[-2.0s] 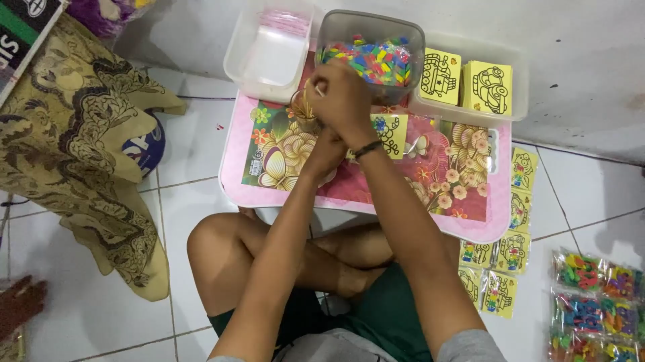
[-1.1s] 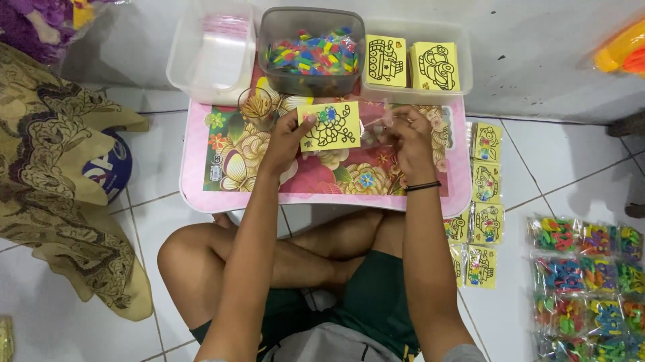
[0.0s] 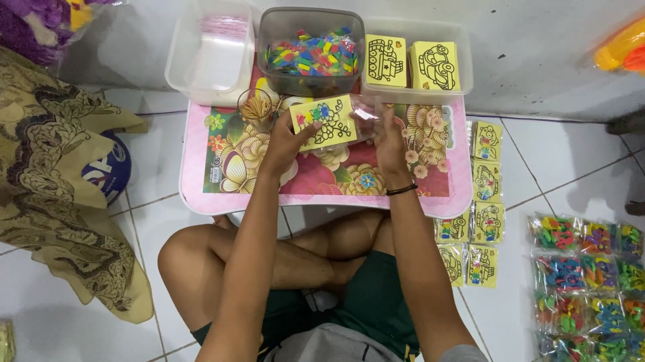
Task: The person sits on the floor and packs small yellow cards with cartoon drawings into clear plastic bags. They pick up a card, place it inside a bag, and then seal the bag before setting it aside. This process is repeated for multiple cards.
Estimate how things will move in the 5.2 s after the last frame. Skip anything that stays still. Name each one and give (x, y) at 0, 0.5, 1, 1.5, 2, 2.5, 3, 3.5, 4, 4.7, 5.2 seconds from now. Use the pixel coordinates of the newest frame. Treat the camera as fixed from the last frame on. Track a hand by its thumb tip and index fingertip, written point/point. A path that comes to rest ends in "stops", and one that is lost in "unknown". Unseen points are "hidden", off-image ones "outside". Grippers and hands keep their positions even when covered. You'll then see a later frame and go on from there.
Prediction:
yellow flower card in clear bag: (324, 123) (325, 124) (325, 124) (326, 124) (341, 122) (337, 139) (327, 124) (329, 126) (330, 129) (327, 125) (327, 123)
left hand: (318, 123)/(313, 112) (317, 124)/(314, 112) (318, 124)/(315, 113) (320, 125)/(317, 115) (320, 127)/(322, 123) (331, 133)/(327, 128) (319, 122)/(322, 112) (329, 140)/(322, 105) (332, 145)/(324, 109) (327, 138)/(321, 106) (330, 137)/(323, 106)
right hand: (394, 106)/(361, 101) (388, 117)/(350, 106) (380, 120)/(341, 117) (370, 132)/(342, 119) (378, 110)/(402, 100) (375, 111)/(387, 96) (354, 130)/(368, 97) (345, 134)/(365, 99) (347, 134)/(364, 97) (359, 127)/(371, 96) (355, 126)/(376, 98)

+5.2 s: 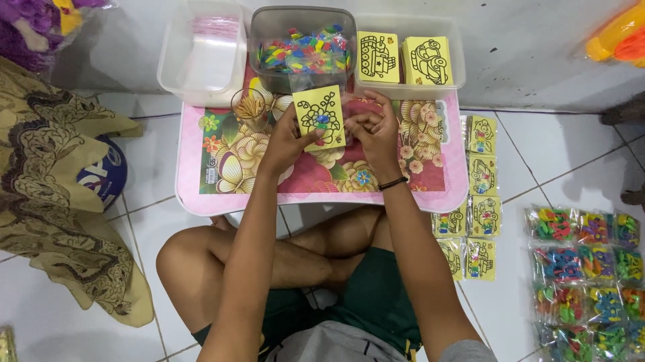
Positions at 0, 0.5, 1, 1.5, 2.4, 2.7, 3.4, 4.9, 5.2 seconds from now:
yellow flower card in clear bag: (319, 119) (317, 117) (325, 122) (322, 119) (326, 122) (327, 123) (332, 137) stops
left hand: (323, 132)/(315, 102) (322, 131)/(313, 101) (328, 142)/(315, 102) (323, 132)/(318, 103) (315, 126)/(319, 111) (318, 129)/(320, 116) (325, 141)/(331, 124) (317, 121)/(316, 131) (313, 118)/(314, 131)
right hand: (348, 120)/(368, 91) (350, 118)/(367, 89) (339, 130)/(356, 92) (345, 126)/(363, 90) (350, 122)/(362, 96) (356, 119)/(368, 98) (349, 119)/(351, 110) (352, 113)/(352, 114) (346, 120)/(357, 96)

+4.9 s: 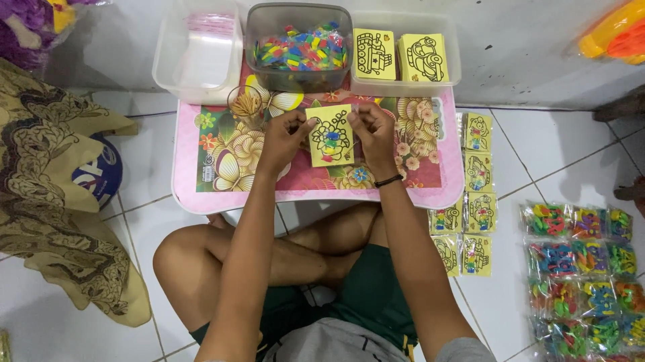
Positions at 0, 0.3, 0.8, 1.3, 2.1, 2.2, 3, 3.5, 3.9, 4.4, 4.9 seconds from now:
yellow flower card in clear bag: (331, 136) (330, 131) (446, 139) (489, 235) (475, 233) (474, 233) (474, 231) (476, 251) stops
left hand: (315, 120)/(314, 130) (311, 117)/(312, 130) (297, 110)/(301, 121) (291, 109)/(293, 117) (301, 110)/(304, 116) (299, 109)/(302, 116) (300, 108)/(302, 116) (299, 103)/(305, 111) (292, 114)/(294, 106) (306, 121)/(303, 98) (298, 119)/(298, 112)
right hand: (350, 112)/(350, 113) (344, 119)/(355, 95) (459, 133)/(463, 122) (500, 236)/(505, 227) (472, 230)/(494, 223) (472, 231)/(492, 223) (480, 226)/(502, 221) (489, 146)/(525, 131) (286, 59)/(275, 37) (204, 69)/(198, 55) (187, 39)/(184, 47)

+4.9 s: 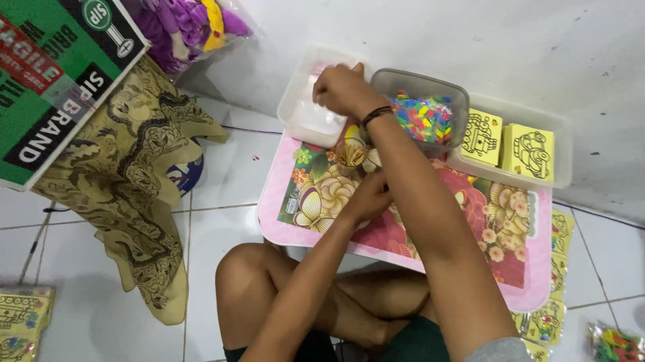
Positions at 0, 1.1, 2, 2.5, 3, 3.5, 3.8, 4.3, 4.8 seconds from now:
clear plastic bag: (321, 103) (413, 210) (421, 198) (422, 189) (412, 185) (422, 191) (422, 188) (422, 183) (416, 192)
yellow car drawing card: (529, 153) (529, 153) (529, 153) (529, 153) (529, 153) (524, 162) (527, 163) (480, 188) (476, 184)
left hand: (399, 194)/(399, 186) (408, 197)/(390, 215) (412, 201)/(405, 207) (410, 192)/(405, 208) (412, 194)/(402, 210) (407, 194)/(400, 210) (407, 191)/(402, 207) (410, 191)/(402, 204) (413, 203)/(403, 205)
right hand: (324, 100)/(319, 105) (420, 201)/(414, 198) (432, 192)/(432, 190) (455, 185)/(448, 189) (520, 178)/(526, 175) (512, 167)/(524, 163) (564, 155)/(557, 160) (493, 200)/(511, 176) (491, 198)/(504, 192)

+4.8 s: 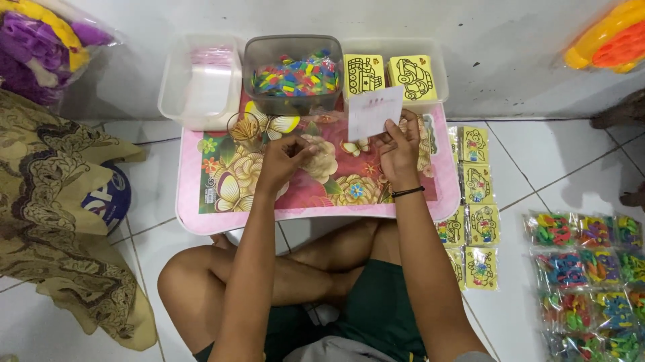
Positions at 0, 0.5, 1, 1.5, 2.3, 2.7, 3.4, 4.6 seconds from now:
clear plastic bag: (316, 137) (321, 150) (321, 155) (323, 161) (331, 151) (333, 157) (340, 139) (321, 139)
yellow car drawing card: (375, 113) (360, 113) (357, 118) (353, 126) (342, 141) (341, 151) (351, 140) (312, 139)
left hand: (317, 148)/(312, 154) (316, 153)/(314, 164) (313, 144)/(302, 171) (316, 147)/(304, 170) (313, 147)/(319, 159) (303, 145)/(319, 153) (298, 135)/(311, 131) (309, 143)/(310, 141)
right hand: (391, 122)/(400, 113) (377, 123)/(389, 117) (371, 128)/(385, 118) (373, 126)/(380, 110) (359, 136)/(360, 122) (352, 150)/(351, 135) (358, 144)/(359, 136) (348, 145)/(343, 139)

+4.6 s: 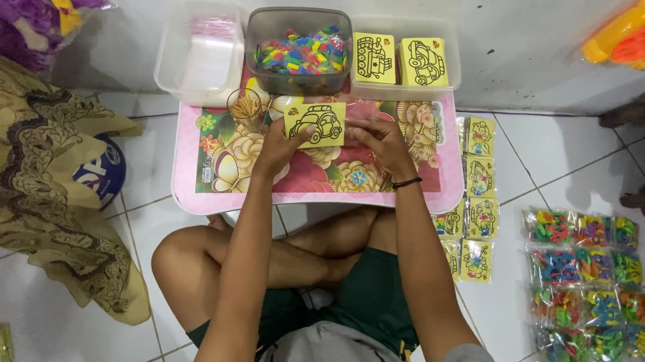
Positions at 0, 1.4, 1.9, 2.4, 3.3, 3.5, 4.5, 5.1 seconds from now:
clear plastic bag: (324, 125) (308, 121) (310, 123) (311, 128) (315, 131) (316, 131) (319, 140) (323, 138)
yellow car drawing card: (315, 125) (302, 122) (303, 124) (301, 128) (305, 130) (307, 131) (312, 139) (315, 138)
small packet of colorful pieces: hidden (286, 47) (333, 48) (362, 124) (346, 130) (335, 125) (314, 137) (312, 128)
left hand: (312, 128)/(313, 127) (292, 123)/(296, 129) (293, 125)/(297, 129) (292, 123)/(293, 130) (294, 126)/(302, 125) (296, 129)/(304, 125) (304, 136)/(304, 142) (298, 130)/(307, 138)
right hand: (353, 133)/(348, 126) (299, 65)/(278, 32) (330, 50)/(333, 38) (363, 125)/(364, 114) (349, 129)/(354, 122) (348, 127)/(348, 117) (323, 140)/(325, 131) (317, 128)/(323, 126)

